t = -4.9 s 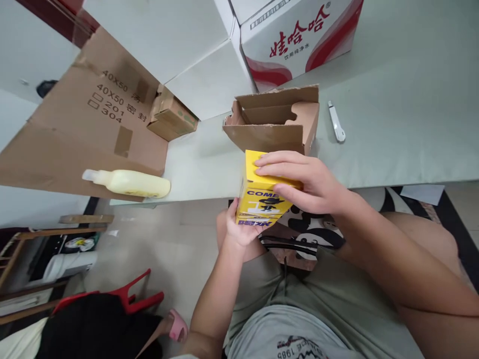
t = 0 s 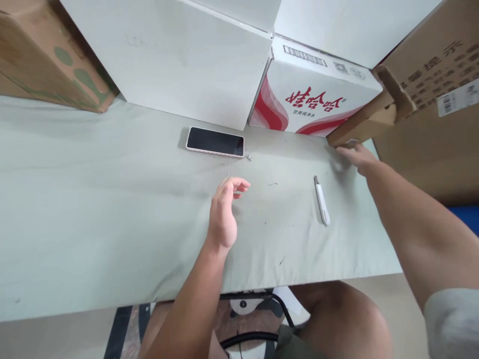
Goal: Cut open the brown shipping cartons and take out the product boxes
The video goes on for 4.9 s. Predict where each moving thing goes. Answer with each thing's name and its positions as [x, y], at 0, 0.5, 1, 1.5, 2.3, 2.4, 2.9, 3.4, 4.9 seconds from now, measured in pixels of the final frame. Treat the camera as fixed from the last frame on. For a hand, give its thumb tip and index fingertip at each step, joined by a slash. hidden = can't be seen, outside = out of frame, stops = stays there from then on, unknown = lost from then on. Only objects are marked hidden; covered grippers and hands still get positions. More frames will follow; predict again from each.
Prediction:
brown carton with green print: [56, 58] [56, 58] [56, 58] [41, 48] [51, 51] [50, 52] [137, 156] [268, 219] [280, 221]
white utility knife: [322, 200] [322, 200] [322, 200] [322, 200] [322, 200] [322, 200] [322, 200] [322, 200] [362, 232]
left hand: [227, 180]/[249, 191] [201, 198]/[233, 203] [111, 226]/[152, 222] [83, 232]/[155, 240] [107, 224]/[159, 236] [108, 224]/[158, 233] outside [178, 202]/[175, 187] [265, 260]/[259, 236]
right hand: [338, 148]/[349, 142] [314, 166]/[314, 154] [54, 98]/[16, 60] outside/[1, 32] outside/[9, 2] outside [149, 171]/[180, 174] [323, 236]/[323, 216] [359, 236]/[350, 225]

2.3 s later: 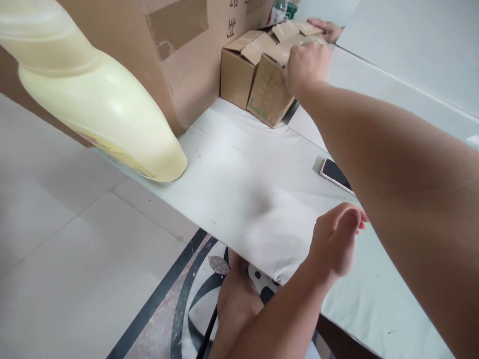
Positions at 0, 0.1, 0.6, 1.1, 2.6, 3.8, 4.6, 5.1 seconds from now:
brown carton with green print: [277, 84] [277, 84] [304, 161] [385, 267] [395, 279] outside outside outside
white utility knife: [459, 292] [459, 292] [459, 292] [459, 292] outside hidden hidden hidden
left hand: [357, 206]/[363, 230] [356, 206]/[364, 228] [290, 198]/[270, 186] [402, 215]/[368, 200] [460, 309]/[445, 281] outside [469, 306]/outside outside
right hand: [294, 62]/[299, 64] [296, 62]/[300, 63] [386, 185]/[377, 193] [455, 331]/[455, 306] outside unknown

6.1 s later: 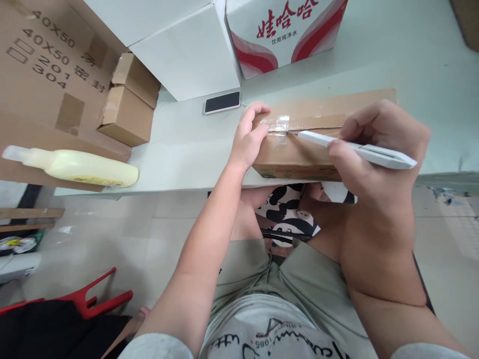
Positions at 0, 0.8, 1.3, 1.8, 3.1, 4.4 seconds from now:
brown carton with green print: [323, 132] [323, 133] [317, 135] [306, 130] [275, 140] [278, 140]
white utility knife: [353, 150] [396, 127] [412, 119] hidden [404, 114] [404, 114]
light blue product box: hidden hidden hidden [302, 108] [302, 108] [273, 137]
left hand: [261, 130]/[267, 114] [260, 132]/[263, 114] [255, 136]/[248, 133] [251, 121]/[235, 109] [279, 182]/[294, 189] [246, 140]/[226, 143]

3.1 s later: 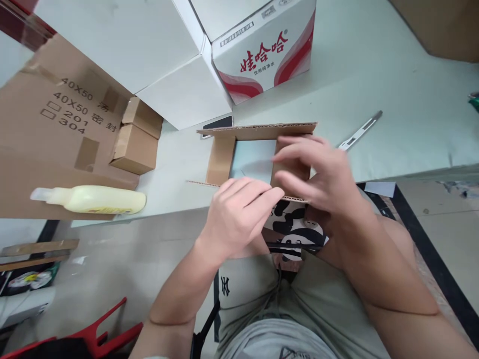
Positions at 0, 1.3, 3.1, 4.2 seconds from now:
brown carton with green print: [258, 163] [260, 162] [269, 153] [262, 151]
light blue product box: [253, 161] [264, 155] [264, 137] [266, 148]
left hand: [266, 200]/[281, 205] [237, 162]/[220, 167] [244, 145]/[244, 98] [259, 181]/[268, 122]
right hand: [275, 169]/[270, 164] [321, 167]/[300, 167] [290, 174]/[281, 165] [288, 168]/[275, 165]

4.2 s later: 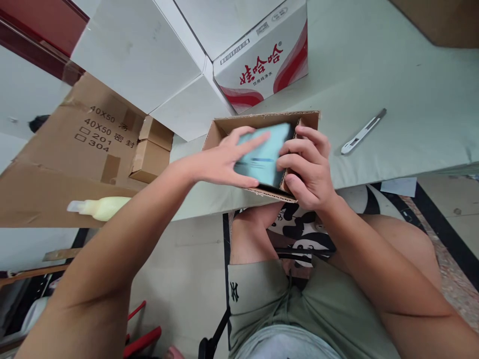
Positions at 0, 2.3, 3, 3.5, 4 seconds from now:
brown carton with green print: [262, 158] hidden [268, 116] stops
light blue product box: [263, 156] [195, 130] outside [362, 41] [341, 25]
left hand: [258, 188]/[266, 130] [114, 161]/[127, 134] [189, 102]/[208, 107] [236, 172]/[231, 164] [235, 175]/[231, 166]
right hand: [285, 175]/[273, 171] [229, 201]/[238, 147] outside [386, 29]/[373, 45] [345, 18]/[342, 27]

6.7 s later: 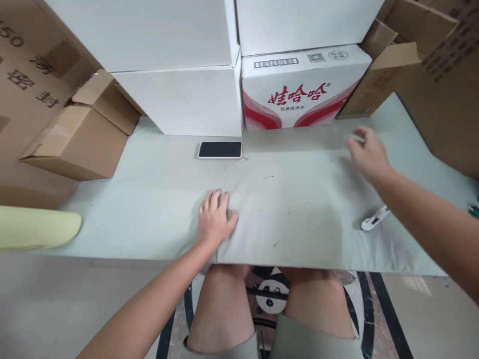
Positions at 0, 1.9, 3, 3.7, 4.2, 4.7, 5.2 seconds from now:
white utility knife: [376, 217] [376, 217] [379, 214] [393, 240] outside [386, 299] [396, 301]
small plain brown carton: hidden hidden [287, 217] [293, 219] [295, 227] stops
right hand: [347, 137]/[354, 131] [237, 235]/[239, 223] [369, 223]/[369, 222] [385, 252]/[397, 240] [449, 315]/[422, 285] [350, 279]/[342, 261] [357, 280]/[344, 261]

